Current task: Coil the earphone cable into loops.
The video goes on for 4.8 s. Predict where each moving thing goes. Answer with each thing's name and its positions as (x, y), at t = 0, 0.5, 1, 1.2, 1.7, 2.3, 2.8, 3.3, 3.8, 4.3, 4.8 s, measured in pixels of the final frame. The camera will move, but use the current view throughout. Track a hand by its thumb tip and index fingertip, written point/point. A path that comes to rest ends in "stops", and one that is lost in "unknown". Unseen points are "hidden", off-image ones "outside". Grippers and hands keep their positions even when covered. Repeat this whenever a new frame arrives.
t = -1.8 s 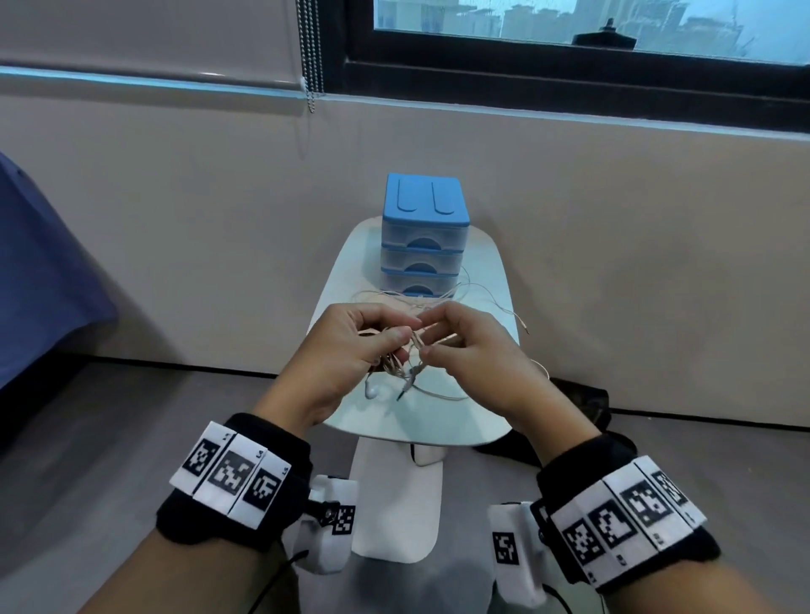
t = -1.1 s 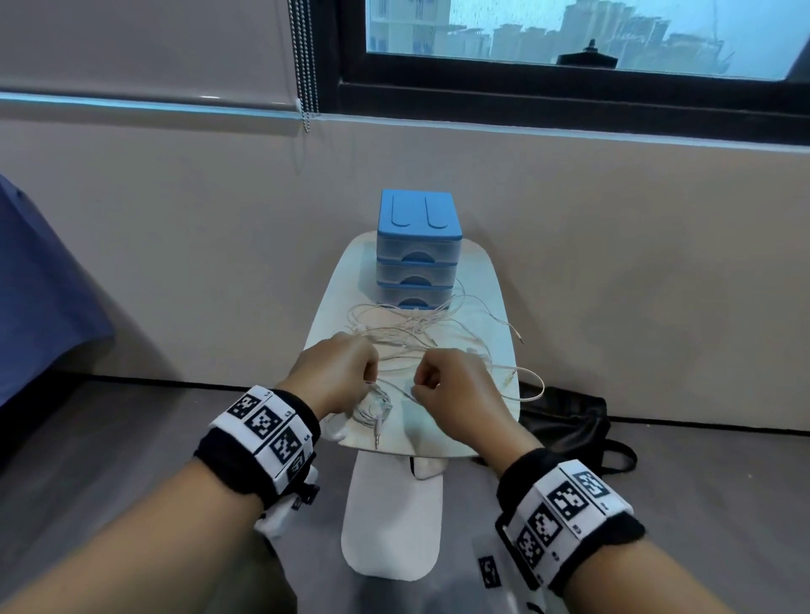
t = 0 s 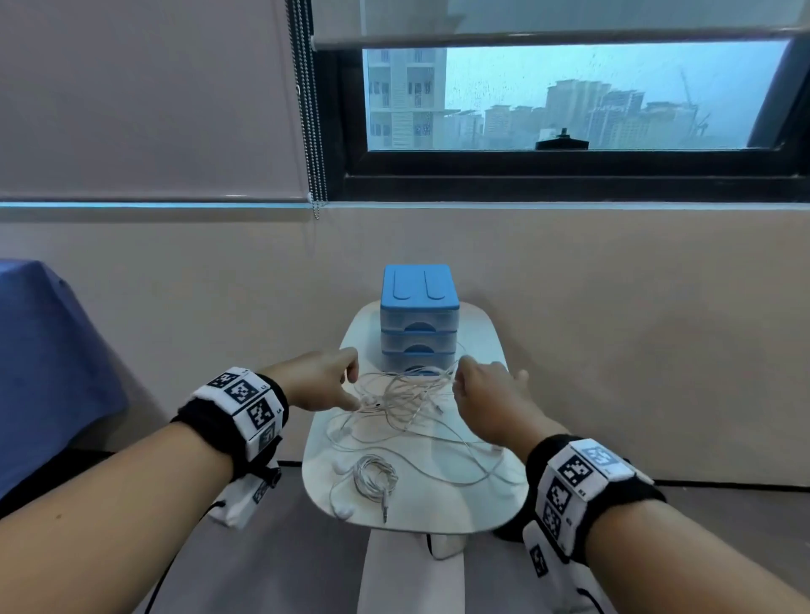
white flat-cable earphones: (418, 399) (461, 294) (488, 401) (468, 510) (431, 582) (395, 493) (429, 502) (428, 473) (411, 433) (368, 451) (373, 419)
left hand: (362, 407)/(351, 382) (420, 315)/(413, 315) (504, 386)/(511, 394) (460, 522)/(466, 501) (370, 582)/(386, 567) (352, 511)/(351, 556) (413, 488)/(423, 511) (400, 473)/(430, 486) (334, 416)/(368, 431) (314, 360)/(328, 341) (354, 394)/(404, 413)
right hand: (464, 379)/(464, 385) (496, 225)/(492, 237) (542, 287)/(534, 313) (510, 429)/(494, 431) (454, 525)/(445, 539) (520, 420)/(522, 427) (427, 539)/(419, 503) (478, 490)/(473, 496) (483, 472)/(477, 460) (428, 507)/(449, 532) (464, 394)/(459, 417)

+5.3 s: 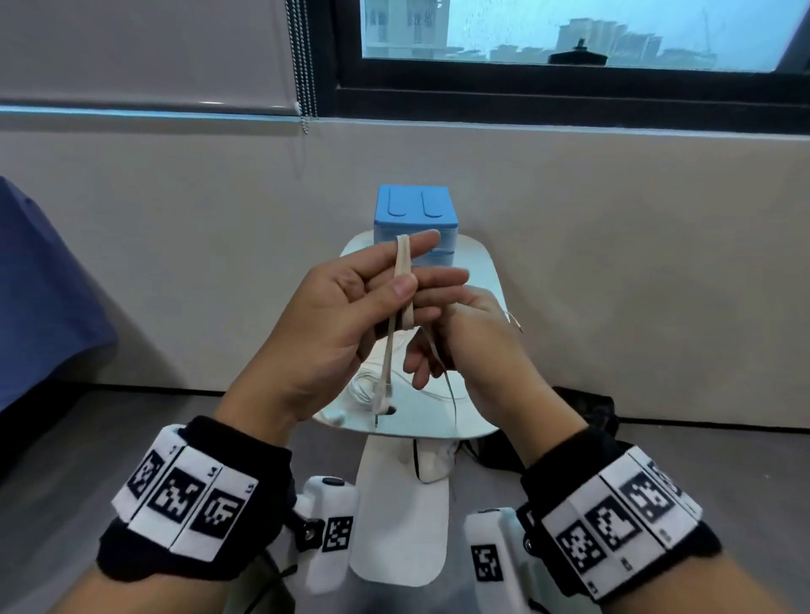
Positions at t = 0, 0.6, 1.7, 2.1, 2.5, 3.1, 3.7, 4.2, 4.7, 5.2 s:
white flat-cable earphones: (402, 291) (422, 332) (397, 268) (440, 283) (393, 227) (420, 255) (402, 252) (408, 273) (425, 233) (417, 196)
left hand: (410, 276)/(431, 238) (410, 338)/(448, 326) (404, 246)/(421, 231) (423, 243)/(458, 283) (385, 184)/(407, 171) (412, 209)/(454, 237) (380, 212)/(404, 237) (408, 231)/(409, 242) (425, 189)/(430, 195) (430, 145)/(430, 150)
right hand: (433, 312)/(401, 317) (446, 276)/(443, 301) (413, 315)/(431, 349) (464, 212)/(481, 249) (406, 323)/(423, 358) (457, 191)/(432, 224) (418, 224)/(433, 255) (449, 289)/(440, 307) (431, 218)/(426, 204) (423, 169)/(410, 154)

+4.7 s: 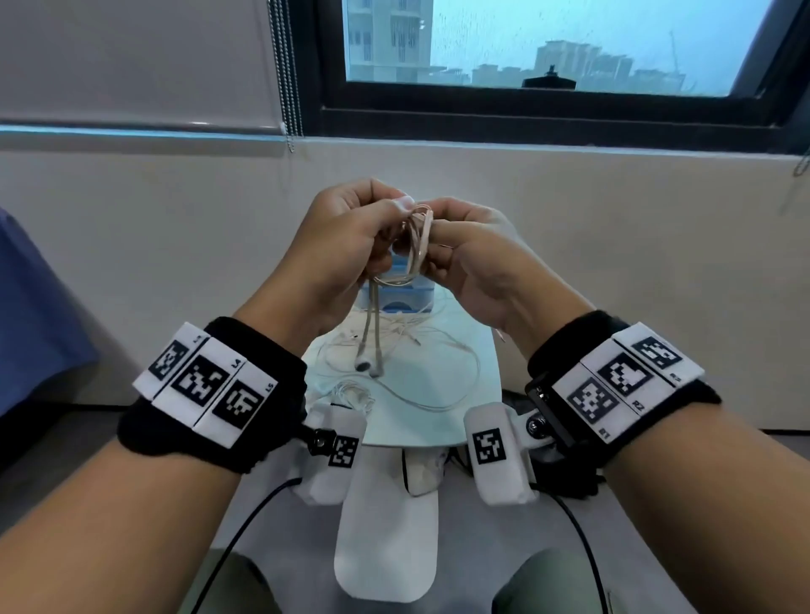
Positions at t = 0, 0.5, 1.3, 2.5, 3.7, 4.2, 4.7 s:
white flat-cable earphones: (405, 251) (396, 217) (396, 198) (416, 265) (402, 277) (381, 246) (384, 273)
left hand: (404, 210)/(408, 216) (407, 170)/(407, 175) (408, 147)/(414, 155) (414, 230)/(429, 236) (421, 236)/(419, 249) (402, 207)/(400, 192) (411, 255)/(406, 264)
right hand: (411, 236)/(405, 224) (401, 192)/(389, 179) (430, 194)/(413, 181) (433, 266)/(437, 260) (409, 282)/(405, 234) (396, 272)/(398, 213) (430, 249)/(428, 248)

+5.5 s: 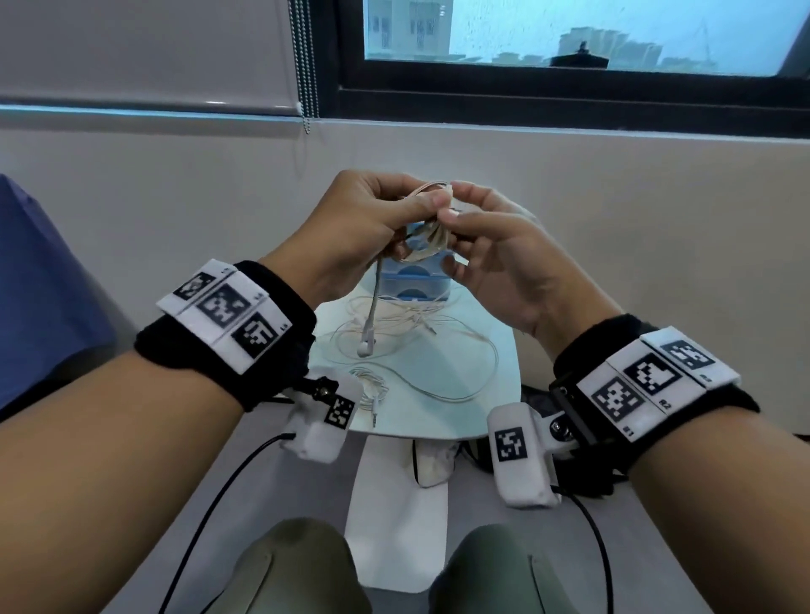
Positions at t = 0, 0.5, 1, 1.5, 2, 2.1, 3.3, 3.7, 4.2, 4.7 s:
white flat-cable earphones: (420, 228) (421, 250) (450, 288) (454, 276) (517, 251) (526, 240) (464, 220) (427, 327) (450, 358) (450, 358)
white thin-cable earphones: (424, 346) (424, 346) (424, 346) (424, 346) (424, 346) (424, 346) (353, 235) (323, 110) (368, 58) (469, 86)
left hand: (443, 198)/(443, 205) (429, 246)/(438, 220) (457, 266)/(453, 263) (463, 265)/(451, 244) (422, 371)/(418, 353) (410, 386)/(412, 347) (361, 163)/(375, 167) (311, 38)/(332, 31) outside (426, 1)/outside
right hand: (443, 220)/(442, 194) (431, 275)/(438, 232) (457, 318)/(464, 301) (456, 278)/(453, 260) (519, 259)/(522, 243) (527, 247)/(530, 231) (471, 228)/(476, 223) (446, 329)/(458, 325) (450, 322)/(476, 291) (544, 263)/(537, 289)

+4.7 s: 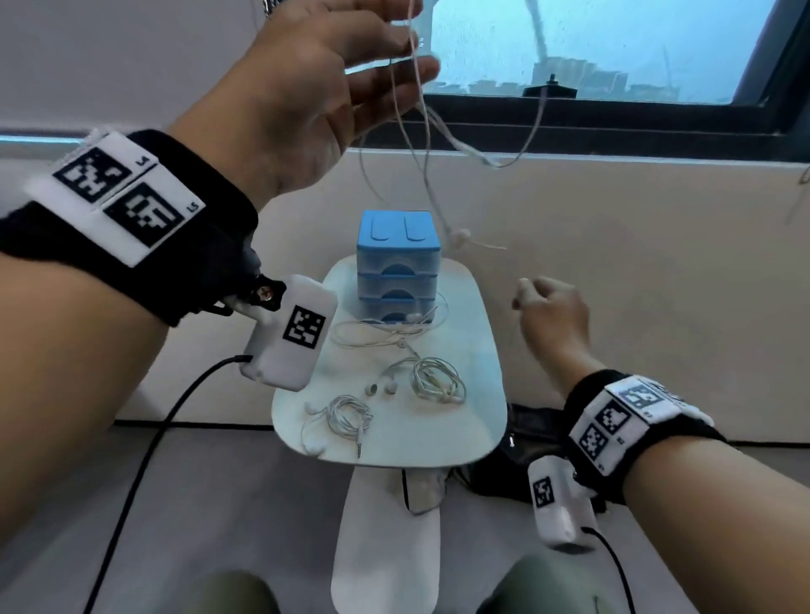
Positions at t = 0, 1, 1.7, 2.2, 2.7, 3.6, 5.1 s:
white thin-cable earphones: (437, 127) (539, 337) (362, 366) (377, 361) (360, 284) (341, 319) (351, 282)
left hand: (396, 45)/(412, 28) (491, 228)/(537, 214) (410, 413)/(423, 394) (408, 425)/(391, 453) (354, 265)/(351, 293) (352, 256)/(373, 256) (378, 258)/(402, 242)
right hand: (524, 285)/(517, 310) (548, 296)/(495, 345) (418, 269)/(441, 283) (464, 166)/(489, 201) (433, 264)/(466, 311) (394, 361)/(406, 376) (397, 344)/(414, 361)

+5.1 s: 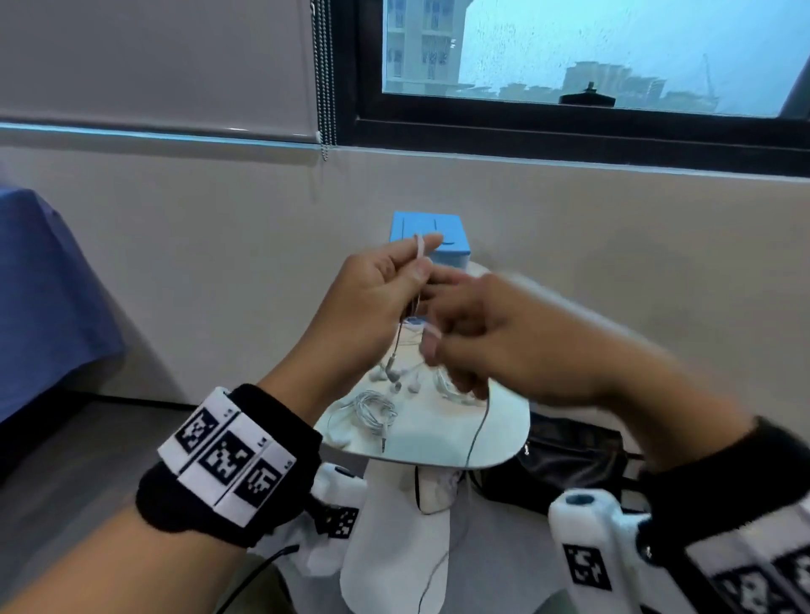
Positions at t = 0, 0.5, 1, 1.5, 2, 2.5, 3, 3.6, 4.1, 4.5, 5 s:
white thin-cable earphones: (415, 285) (415, 259) (414, 241) (450, 237) (464, 266) (432, 265) (415, 311) (424, 312) (439, 340) (421, 332) (411, 324)
left hand: (417, 260)/(440, 246) (415, 207)/(443, 204) (413, 202)/(452, 197) (443, 208)/(493, 229) (451, 236)/(486, 274) (441, 229)/(459, 247) (475, 215)/(454, 313) (427, 275)/(428, 279) (441, 304)/(436, 308) (425, 290)/(421, 299) (432, 291)/(427, 301)
right hand: (433, 344)/(449, 363) (436, 312)/(448, 347) (457, 290)/(461, 321) (511, 217)/(511, 245) (530, 210)/(528, 248) (462, 288)/(456, 289) (435, 284)/(450, 309) (464, 280)/(463, 291) (439, 327)/(438, 324) (435, 310)/(443, 278) (452, 305)/(421, 274)

